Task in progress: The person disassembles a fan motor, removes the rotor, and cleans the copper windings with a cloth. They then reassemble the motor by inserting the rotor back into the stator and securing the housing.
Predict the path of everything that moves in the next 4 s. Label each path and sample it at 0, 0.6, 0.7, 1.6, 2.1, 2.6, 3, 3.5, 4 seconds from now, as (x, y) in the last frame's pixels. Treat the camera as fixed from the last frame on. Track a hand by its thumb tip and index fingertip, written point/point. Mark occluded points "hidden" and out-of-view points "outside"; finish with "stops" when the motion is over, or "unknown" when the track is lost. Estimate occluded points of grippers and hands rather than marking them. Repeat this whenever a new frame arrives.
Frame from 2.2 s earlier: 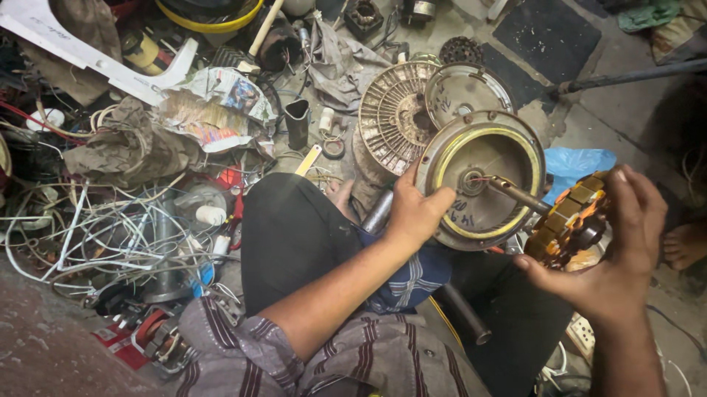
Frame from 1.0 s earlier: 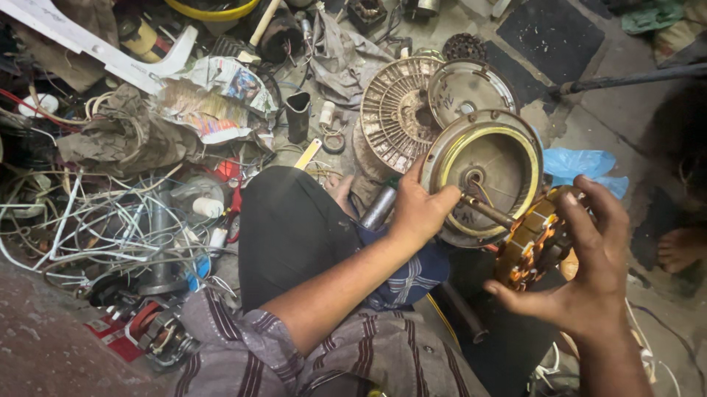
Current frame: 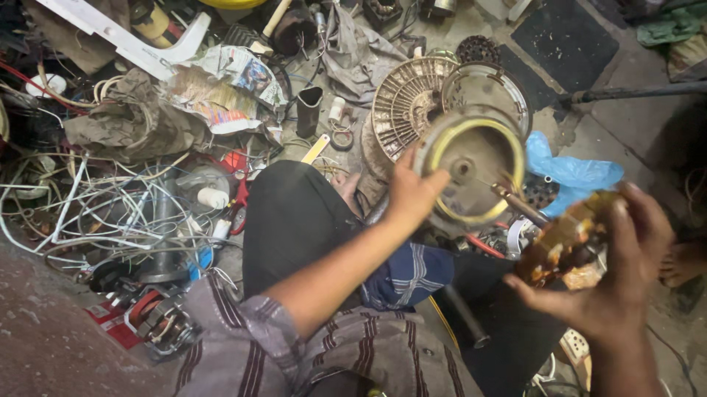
brown motor housing half with yellow inner ring: (471, 170) (406, 140) (412, 137) (460, 115) stops
copper-wound stator with shaft: (569, 238) (617, 275) (622, 270) (662, 269) (668, 280) (664, 269) (663, 259) (651, 248) (608, 218)
left hand: (441, 171)/(437, 144) (379, 146)/(348, 137) (385, 142)/(350, 126) (458, 134)/(462, 137) (539, 181)/(576, 173) (489, 150)/(517, 141) (545, 196)/(595, 179) (535, 168)/(546, 153) (373, 116)/(361, 114)
right hand: (510, 275)/(612, 207) (523, 281)/(668, 294) (526, 276)/(660, 288) (547, 288)/outside (548, 305)/outside (547, 297)/outside (546, 295)/outside (543, 286)/outside (526, 253)/(675, 195)

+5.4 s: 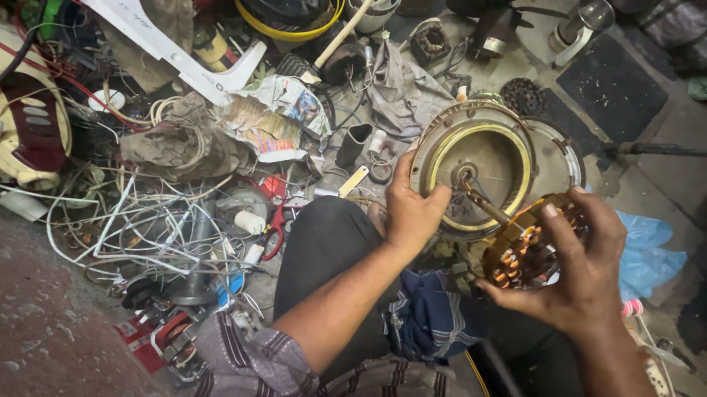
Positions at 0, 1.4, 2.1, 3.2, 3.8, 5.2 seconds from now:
brown motor housing half with yellow inner ring: (475, 171) (473, 176) (450, 180) (447, 174) (457, 170) (463, 171)
copper-wound stator with shaft: (536, 245) (549, 234) (531, 215) (523, 224) (519, 242) (518, 238)
left hand: (440, 182)/(428, 149) (443, 185)/(434, 153) (443, 187)/(434, 153) (443, 184)/(431, 153) (443, 186)/(435, 152) (446, 192)/(442, 156)
right hand: (486, 280)/(548, 209) (505, 277)/(563, 190) (492, 259)/(536, 170) (489, 275)/(521, 202) (489, 275)/(495, 240) (499, 284)/(500, 230)

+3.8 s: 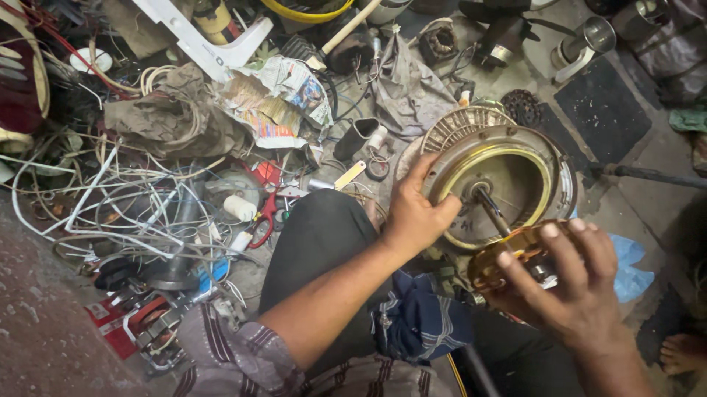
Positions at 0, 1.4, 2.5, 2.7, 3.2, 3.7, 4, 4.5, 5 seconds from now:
brown motor housing half with yellow inner ring: (495, 185) (502, 189) (406, 111) (398, 93) (375, 120) (386, 121) (386, 127) (392, 119) (392, 116)
copper-wound stator with shaft: (525, 259) (526, 255) (421, 77) (406, 60) (381, 105) (393, 108) (390, 114) (394, 107) (396, 106)
hammer with metal pipe handle: (477, 369) (477, 369) hidden hidden hidden hidden (452, 342) (432, 301) (474, 207)
left hand: (453, 193)/(449, 157) (455, 199)/(457, 163) (387, 36)/(380, 46) (374, 15)/(380, 36) (350, 72)/(326, 66) (398, 152)/(374, 75) (394, 156)/(374, 87) (399, 153)/(371, 70) (402, 152)/(365, 65)
right hand: (488, 288)/(503, 255) (498, 299)/(511, 247) (472, 71)/(437, 71) (453, 55)/(412, 58) (431, 102)/(407, 100) (423, 188)/(422, 182) (463, 303)/(470, 289) (435, 316)/(437, 288) (463, 237)/(471, 220)

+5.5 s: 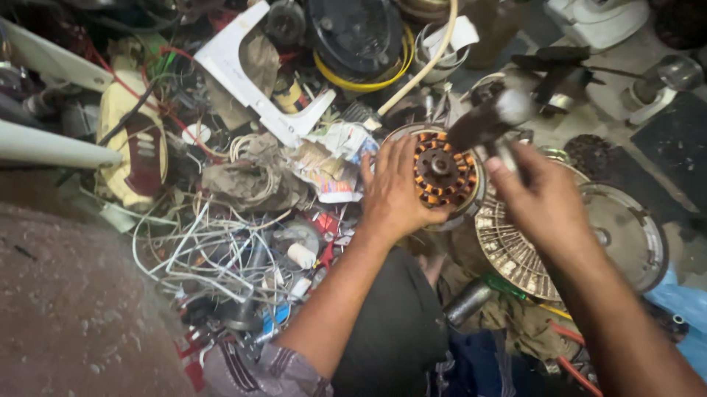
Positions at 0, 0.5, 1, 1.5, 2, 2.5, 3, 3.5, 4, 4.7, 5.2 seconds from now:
hammer with metal pipe handle: (497, 135) (511, 120) (480, 130) (474, 121) (452, 142) (449, 141) (470, 130) (482, 122) (488, 123) (515, 350) (507, 349)
left hand: (448, 213)/(408, 135) (447, 213)/(407, 137) (443, 201)/(402, 135) (441, 207)/(403, 139) (438, 206)/(401, 138) (435, 210)/(403, 141) (437, 211)/(408, 140) (437, 209)/(410, 137) (438, 208)/(408, 137) (420, 174)/(375, 148) (416, 175)/(390, 162)
right hand: (492, 168)/(500, 151) (497, 160)/(511, 134) (476, 165)/(487, 143) (467, 157)/(479, 134) (460, 159)/(474, 143) (456, 163)/(471, 144) (470, 156)/(485, 136) (474, 156)/(488, 134) (473, 160)/(488, 144) (519, 367)/(526, 340) (512, 373)/(517, 346)

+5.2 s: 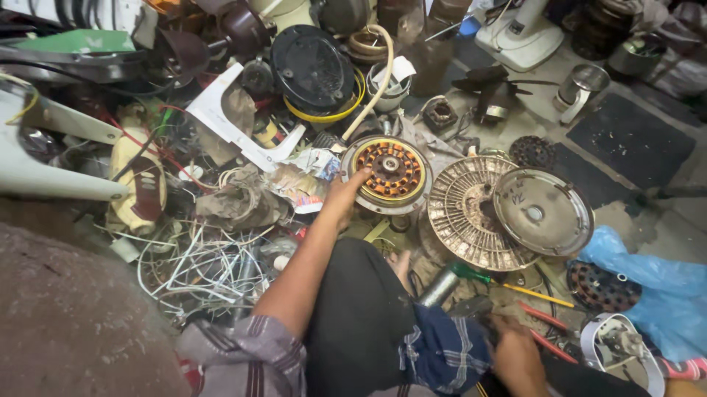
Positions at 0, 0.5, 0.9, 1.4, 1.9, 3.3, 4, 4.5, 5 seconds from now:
brown motor housing half with yellow inner ring: (387, 174) (408, 199) (473, 259) (454, 246) (457, 253) (427, 224) (467, 243) (480, 247) (482, 249)
copper-wound stator with shaft: (389, 169) (411, 196) (489, 266) (469, 249) (471, 254) (439, 224) (413, 225) (424, 226) (427, 227)
round motor cover with grey interior: (542, 212) (542, 212) (542, 212) (542, 212) (542, 212) (563, 259) (500, 247) (518, 257) (523, 260)
left hand: (366, 172)/(349, 169) (378, 198)/(372, 183) (433, 254)/(442, 246) (453, 220)/(484, 221) (441, 221)/(474, 234) (411, 195)/(442, 200) (446, 216)/(460, 204) (457, 216)/(467, 203) (459, 218)/(471, 206)
right hand: (489, 339)/(489, 314) (528, 263)/(502, 245) (537, 249)/(497, 236) (484, 264)/(502, 237) (495, 258)/(494, 255) (539, 220)/(502, 212) (504, 214)/(477, 204) (503, 224)/(472, 213) (504, 224)/(473, 212)

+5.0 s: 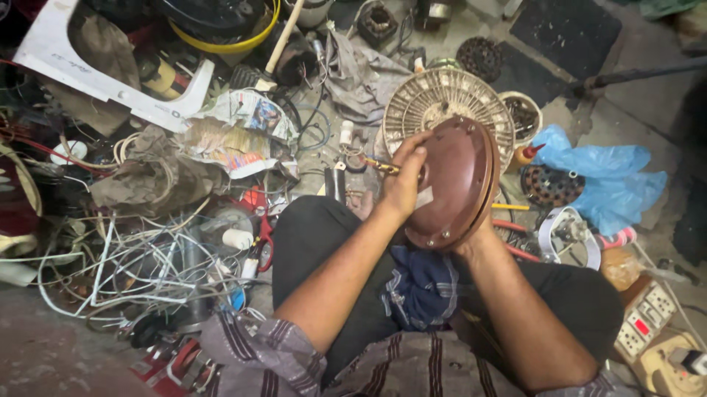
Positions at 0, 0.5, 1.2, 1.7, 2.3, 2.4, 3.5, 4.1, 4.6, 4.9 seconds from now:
brown motor housing half with yellow inner ring: (447, 184) (443, 183) (444, 182) (448, 164) (443, 165) (447, 164) (450, 167) (454, 128) (456, 123) (452, 119)
copper-wound stator with shaft: (386, 168) (381, 167) (380, 163) (434, 158) (428, 170) (433, 175) (455, 179) (467, 121) (463, 122) (463, 109)
left hand: (421, 152)/(432, 136) (416, 153)/(427, 136) (416, 150)/(428, 134) (407, 140)/(394, 101) (379, 129)/(390, 118) (380, 130)/(390, 117) (400, 130)/(401, 112) (411, 97)/(412, 89) (413, 90)/(417, 81) (413, 86)/(412, 81)
right hand: (472, 155)/(436, 143) (467, 154)/(435, 142) (470, 161)/(442, 148) (513, 174)/(493, 155) (520, 181)/(491, 155) (522, 180)/(495, 157) (511, 178)/(490, 170) (509, 134)/(500, 142) (507, 134)/(502, 138) (500, 125)/(503, 125)

